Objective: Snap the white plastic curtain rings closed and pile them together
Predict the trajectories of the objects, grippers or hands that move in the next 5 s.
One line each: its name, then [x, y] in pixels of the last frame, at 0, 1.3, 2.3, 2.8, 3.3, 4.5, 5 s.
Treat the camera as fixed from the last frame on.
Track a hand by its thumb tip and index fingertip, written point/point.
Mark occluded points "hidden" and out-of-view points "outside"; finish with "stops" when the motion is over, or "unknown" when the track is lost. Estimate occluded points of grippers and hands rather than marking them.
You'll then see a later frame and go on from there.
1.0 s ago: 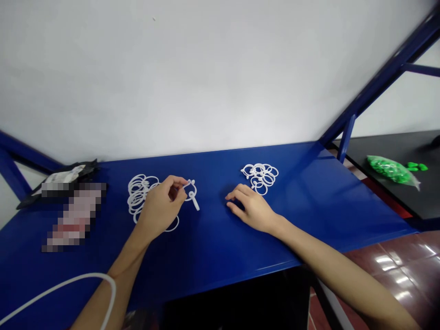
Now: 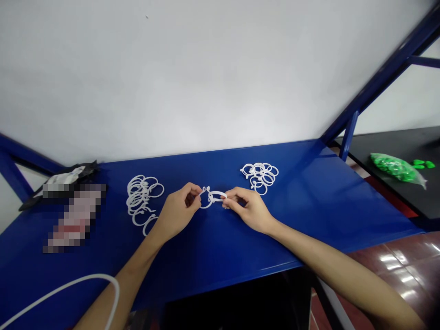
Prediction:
white plastic curtain ring: [217, 196] [218, 205] [269, 172] hidden hidden hidden hidden
white plastic curtain ring: [205, 198] [178, 199] [181, 197] [214, 205] [217, 206] [258, 177] hidden
left hand: [200, 197]/[201, 196] [215, 202]/[215, 201] [180, 193]/[178, 191] [209, 200]/[210, 201] [215, 203]/[213, 205] [179, 208]/[185, 193] [176, 203]/[184, 194]
right hand: [223, 200]/[222, 202] [223, 203]/[221, 199] [264, 169]/[266, 170] [228, 202]/[227, 195] [222, 208]/[223, 206] [251, 178]/[252, 178] [253, 177]/[253, 175]

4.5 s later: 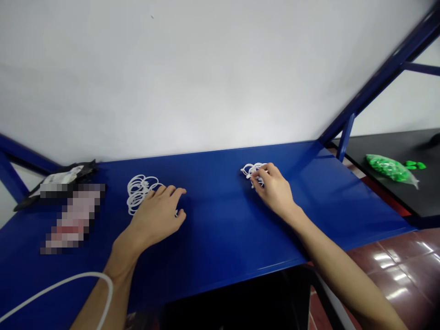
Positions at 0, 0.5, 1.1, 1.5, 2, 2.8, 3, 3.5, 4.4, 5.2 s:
white plastic curtain ring: hidden hidden [188, 206] [223, 203] [223, 203] [274, 163] [270, 169] hidden hidden hidden
white plastic curtain ring: [153, 226] [153, 226] [153, 226] [153, 226] [153, 226] [184, 211] [193, 205] [210, 204] [221, 205] [220, 208]
left hand: [181, 207]/[186, 193] [177, 202]/[185, 193] [187, 196]/[194, 194] [219, 200]/[225, 191] [220, 202]/[222, 201] [183, 203]/[192, 196] [191, 197]/[191, 201] [208, 198]/[206, 201] [219, 205]/[219, 203] [219, 205]/[223, 203]
right hand: [252, 178]/[253, 178] [253, 177]/[253, 175] [227, 205]/[226, 202] [226, 203]/[225, 204] [226, 203]/[225, 208] [270, 160]/[271, 161] [268, 163]/[269, 166] [250, 174]/[249, 173] [225, 208]/[225, 209] [224, 207]/[224, 208]

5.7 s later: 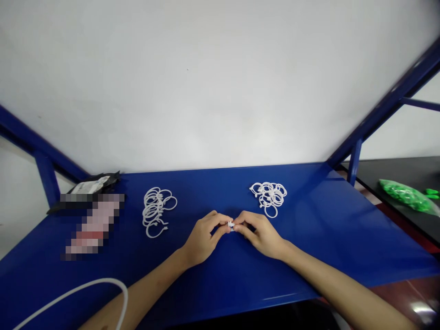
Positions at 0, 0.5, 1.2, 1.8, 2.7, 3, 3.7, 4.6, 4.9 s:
white plastic curtain ring: [231, 225] [233, 231] [231, 224] [273, 186] hidden hidden hidden hidden hidden
white plastic curtain ring: hidden hidden hidden hidden hidden [205, 209] [225, 225] [234, 224] [233, 227]
white plastic curtain ring: [170, 203] [170, 203] [170, 203] [174, 200] [180, 195] stops
left hand: [230, 225]/[233, 228] [232, 230]/[235, 228] [231, 224]/[237, 220] [191, 199]/[184, 192] [184, 201]/[188, 197] [204, 208]/[211, 207] [228, 218]/[228, 215] [229, 222]/[232, 220] [229, 227]/[234, 230]
right hand: [237, 229]/[235, 231] [238, 233]/[235, 234] [236, 227]/[235, 230] [270, 186]/[271, 187] [273, 186]/[271, 186] [241, 217]/[236, 209] [229, 235]/[227, 226] [235, 222]/[236, 226] [235, 230]/[235, 233]

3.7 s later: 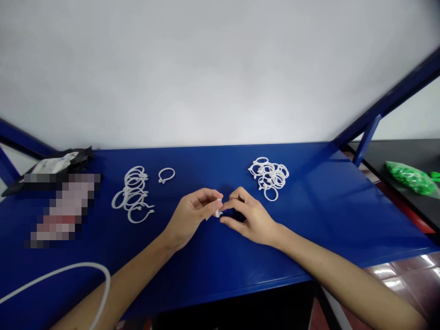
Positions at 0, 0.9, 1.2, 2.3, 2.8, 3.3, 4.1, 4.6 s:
white plastic curtain ring: [218, 209] [229, 208] [228, 211] [279, 168] hidden hidden hidden hidden
white plastic curtain ring: [166, 174] [166, 174] [166, 174] [179, 176] [198, 184] [221, 210] [228, 208] [227, 207]
left hand: [222, 201]/[221, 197] [222, 205]/[226, 203] [222, 212]/[228, 214] [182, 181]/[181, 183] [200, 187]/[203, 186] [222, 208]/[223, 209] [221, 206]/[224, 206] [222, 208]/[226, 205]
right hand: [223, 219]/[220, 210] [230, 206]/[231, 210] [230, 214]/[229, 217] [276, 164]/[272, 162] [279, 163]/[275, 160] [227, 214]/[222, 212] [229, 207]/[229, 210] [230, 208]/[230, 211]

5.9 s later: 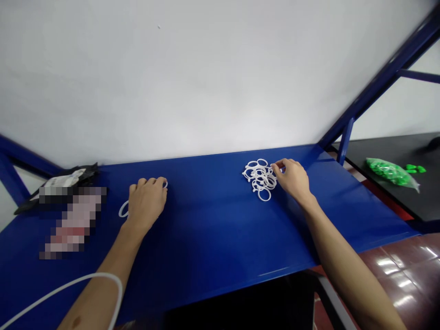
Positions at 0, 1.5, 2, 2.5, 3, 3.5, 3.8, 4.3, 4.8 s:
white plastic curtain ring: hidden [218, 198] [221, 201] [219, 207] [221, 207] [223, 214] [237, 179] [270, 168] hidden
left hand: [165, 187]/[165, 183] [214, 202]/[214, 199] [214, 202]/[213, 201] [215, 203]/[216, 200] [218, 205]/[220, 204] [217, 212]/[225, 217] [205, 200]/[214, 190] [207, 208]/[207, 210] [206, 206]/[205, 212]
right hand: [274, 165]/[275, 168] [226, 208]/[222, 207] [225, 209]/[223, 202] [224, 207]/[222, 206] [223, 207]/[223, 208] [226, 216]/[223, 220] [242, 185]/[237, 184] [271, 166]/[268, 165] [273, 165]/[268, 164]

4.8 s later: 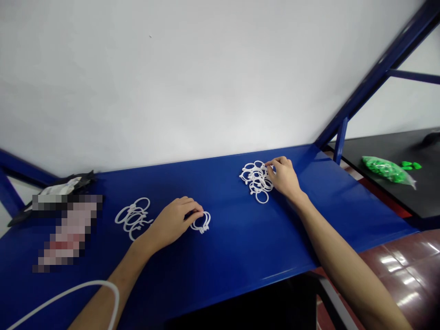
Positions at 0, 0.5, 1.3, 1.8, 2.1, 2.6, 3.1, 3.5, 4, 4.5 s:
white plastic curtain ring: [199, 220] [203, 215] [219, 211] [219, 217] [224, 206] [279, 175] [282, 173] [280, 177] stops
white plastic curtain ring: [203, 223] [210, 224] [210, 224] [210, 224] [210, 224] [208, 224] [208, 221] [215, 213] [216, 213] [220, 215]
left hand: [204, 211]/[203, 217] [204, 206]/[206, 208] [216, 213]/[217, 213] [214, 215]/[219, 220] [215, 214]/[221, 205] [211, 221]/[209, 216] [206, 210]/[207, 214] [208, 208]/[208, 212] [210, 213]/[216, 203] [215, 213]/[218, 214]
right hand: [269, 167]/[265, 166] [244, 185]/[236, 179] [220, 214]/[219, 212] [223, 221]/[222, 224] [226, 211]/[227, 210] [279, 174]/[282, 178] [278, 167]/[277, 168] [217, 225]/[223, 223] [219, 223]/[222, 222] [226, 214]/[222, 216]

